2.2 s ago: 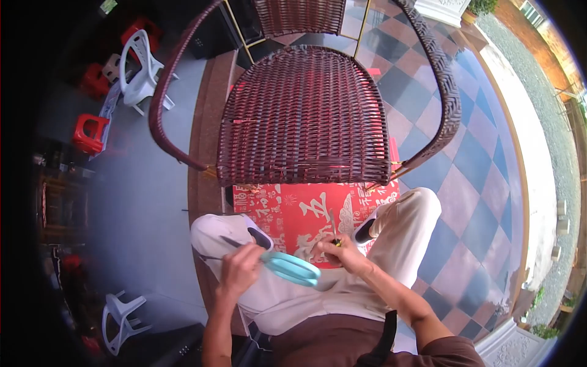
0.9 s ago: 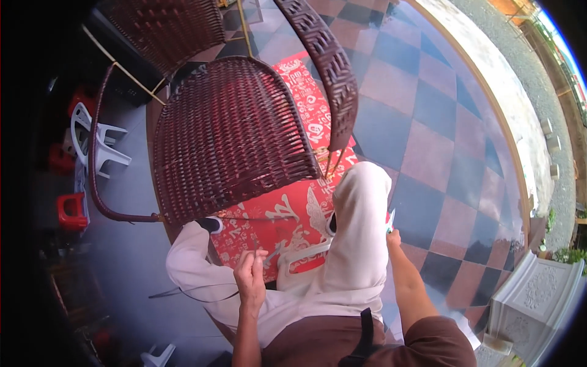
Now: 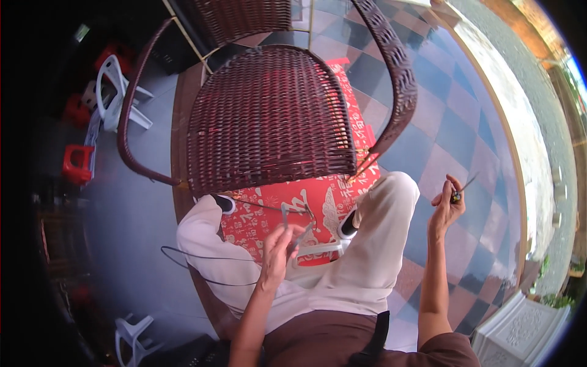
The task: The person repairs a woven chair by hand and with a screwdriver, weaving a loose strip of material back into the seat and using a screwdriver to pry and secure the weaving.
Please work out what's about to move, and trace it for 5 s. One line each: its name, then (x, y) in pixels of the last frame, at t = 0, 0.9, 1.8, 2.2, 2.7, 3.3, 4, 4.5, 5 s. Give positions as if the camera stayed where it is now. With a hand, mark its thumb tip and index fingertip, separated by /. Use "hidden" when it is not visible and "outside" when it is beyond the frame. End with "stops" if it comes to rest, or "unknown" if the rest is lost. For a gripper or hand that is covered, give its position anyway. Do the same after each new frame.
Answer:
yellow and black screwdriver: (458, 195) (357, 183) (315, 217) (302, 228) (331, 207) (343, 203) (340, 215) stops
long dark weaving strip: (216, 260) (291, 226) (448, 250) (286, 237) (279, 238) (282, 240) (284, 249) hidden hidden
left hand: (289, 229)/(301, 231) (278, 254)/(283, 253) (334, 263)/(337, 255) (294, 246)/(300, 230) (255, 240)/(261, 239) (265, 252)/(271, 251) (270, 244)/(274, 242) (222, 230)/(218, 219) (176, 183)/(171, 174)
right hand: (447, 183)/(445, 178) (347, 167)/(346, 173) (572, 154)/(565, 137) (296, 242)/(298, 240) (326, 213)/(335, 210) (341, 207)/(351, 200) (296, 255)/(294, 251) (356, 198)/(352, 199) (377, 149)/(393, 136)

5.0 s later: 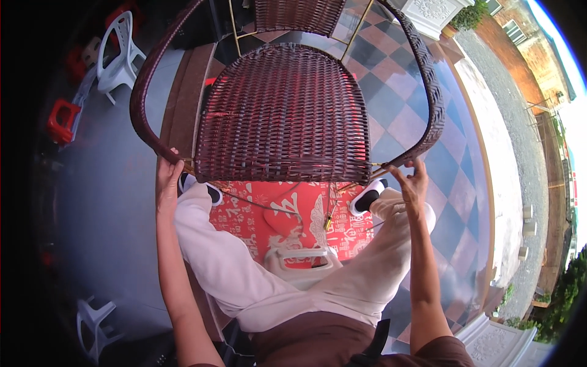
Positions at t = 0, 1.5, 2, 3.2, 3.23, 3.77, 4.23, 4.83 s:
brown woven armchair: (284, 112) (294, 124) (299, 98) (299, 98) (299, 97) (296, 108) (297, 102) (294, 115)
long dark weaving strip: hidden (384, 229) hidden (416, 205) (416, 205) (415, 211) (418, 204) hidden
dark weaving strip: hidden (260, 193) (260, 193) (260, 193) (260, 193) (260, 174) (292, 158) (297, 172)
left hand: (180, 160)/(174, 148) (171, 148)/(173, 155) (170, 114)/(170, 131) (175, 152)/(161, 157) (193, 161)/(184, 164) (285, 159)/(288, 154) (284, 148)/(292, 147) (287, 153)/(295, 148)
right hand: (390, 168)/(405, 159) (414, 162)/(422, 169) (411, 135)/(420, 140) (419, 140)/(427, 145) (419, 140)/(427, 145) (421, 144)/(428, 152) (422, 139)/(429, 145) (291, 258)/(291, 238)

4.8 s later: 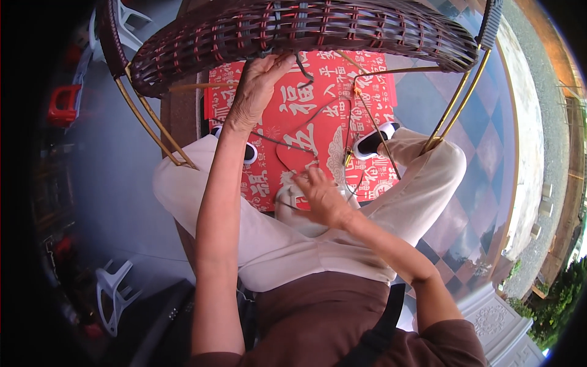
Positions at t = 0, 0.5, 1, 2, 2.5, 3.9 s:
brown woven armchair: (303, 20) (299, 18) (300, 15) (296, 12) (293, 14) (313, 32)
dark weaving strip: (303, 70) (298, 61) (298, 59) (309, 67) (309, 72) (310, 74)
left hand: (291, 56)/(302, 52) (293, 55)/(303, 52) (293, 61)/(300, 54) (296, 54)/(298, 51) (294, 57)/(297, 48) (301, 51)/(300, 35)
right hand: (301, 197)/(301, 171) (301, 68)/(299, 76) (297, 64)/(309, 75) (323, 88)/(316, 91) (328, 94)/(332, 105) (349, 100)/(351, 98)

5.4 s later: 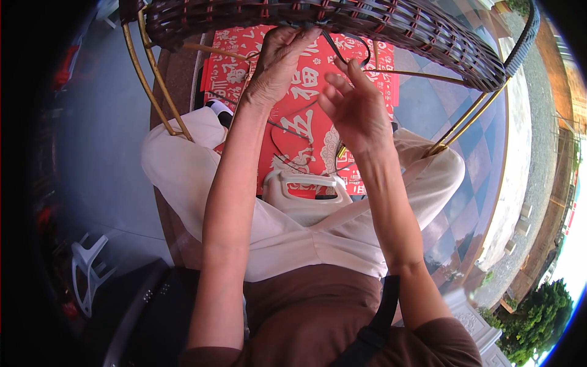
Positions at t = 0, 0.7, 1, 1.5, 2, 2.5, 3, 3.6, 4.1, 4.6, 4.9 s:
brown woven armchair: (330, 13) (330, 7) (330, 3) (332, 1) (332, 1) outside outside (342, 1) (342, 1) (324, 5) (327, 9)
dark weaving strip: (336, 50) (324, 37) (314, 51) (328, 73) (330, 110) (333, 97) (339, 69) (319, 82) (334, 80) (339, 57) (317, 70)
left hand: (313, 32)/(321, 37) (309, 31)/(320, 28) (296, 32)/(313, 30) (294, 98)/(308, 103) (291, 75)/(291, 72) (335, 38)/(328, 39) (335, 52)/(339, 46) (315, 66)/(325, 66) (321, 55)/(328, 55) (335, 58)/(343, 56) (336, 74)/(343, 71)
right hand: (358, 65)/(348, 65) (335, 43)/(335, 38) (337, 45)/(340, 37) (341, 50)/(333, 48) (344, 44)/(351, 80) (337, 38)/(340, 65) (333, 91)/(349, 98) (288, 103)/(311, 113) (293, 115)/(318, 123) (270, 78)/(298, 103) (242, 50)/(275, 73)

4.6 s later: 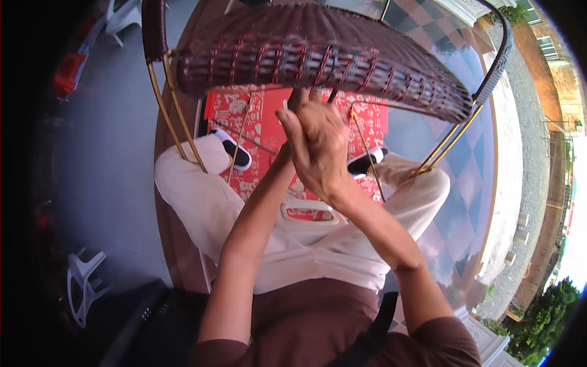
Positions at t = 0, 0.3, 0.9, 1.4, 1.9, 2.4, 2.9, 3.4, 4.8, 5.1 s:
brown woven armchair: (319, 48) (322, 53) (325, 53) (325, 48) (329, 47) (328, 47) (335, 48) (332, 50) (356, 64) (358, 60)
dark weaving strip: (332, 96) (314, 108) (283, 128) (288, 120) (285, 125) (288, 124) (326, 92) (344, 103) (329, 98) (329, 96)
left hand: (329, 95)/(335, 92) (329, 110)/(335, 106) (326, 78)/(329, 81) (326, 73)/(331, 80) (320, 75)/(322, 75) (324, 78)/(326, 75) (323, 70)/(324, 74) (315, 80)/(320, 74) (314, 75)/(320, 65) (313, 74)/(319, 63)
right hand: (278, 117)/(300, 136) (256, 92)/(281, 112) (324, 145)/(326, 133) (341, 65)/(330, 78) (337, 58)/(328, 67) (350, 73)/(331, 67) (331, 86)/(324, 88) (350, 125)/(339, 122) (325, 128)/(319, 133) (322, 125)/(315, 130)

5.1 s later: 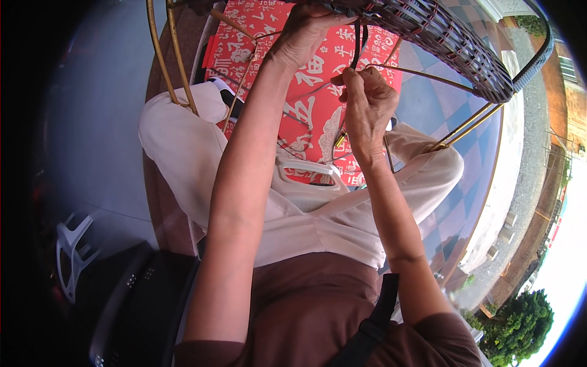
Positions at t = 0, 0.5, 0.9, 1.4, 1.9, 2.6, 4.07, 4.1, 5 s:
brown woven armchair: (394, 17) (397, 16) (391, 14) (384, 12) (368, 7) (361, 4) (361, 5) (359, 6) (366, 15)
dark weaving strip: (358, 46) (357, 49) (354, 50) (357, 46) (359, 34) (343, 27) (366, 40) (368, 39) (378, 52)
left hand: (341, 20)/(349, 11) (334, 17)/(338, 3) (342, 13)/outside (316, 19)/(317, 13) (327, 20)/(335, 9) (310, 8)/(326, 4) (355, 34)/(354, 38) (356, 33)/(355, 36) (356, 34)/(363, 31)
right hand: (347, 75)/(337, 79) (348, 80)/(345, 87) (342, 78)/(344, 89) (344, 69)/(346, 80) (352, 47)/(351, 52) (368, 66)/(368, 62) (378, 51)/(362, 64) (383, 52)/(369, 64) (396, 73)/(378, 70)

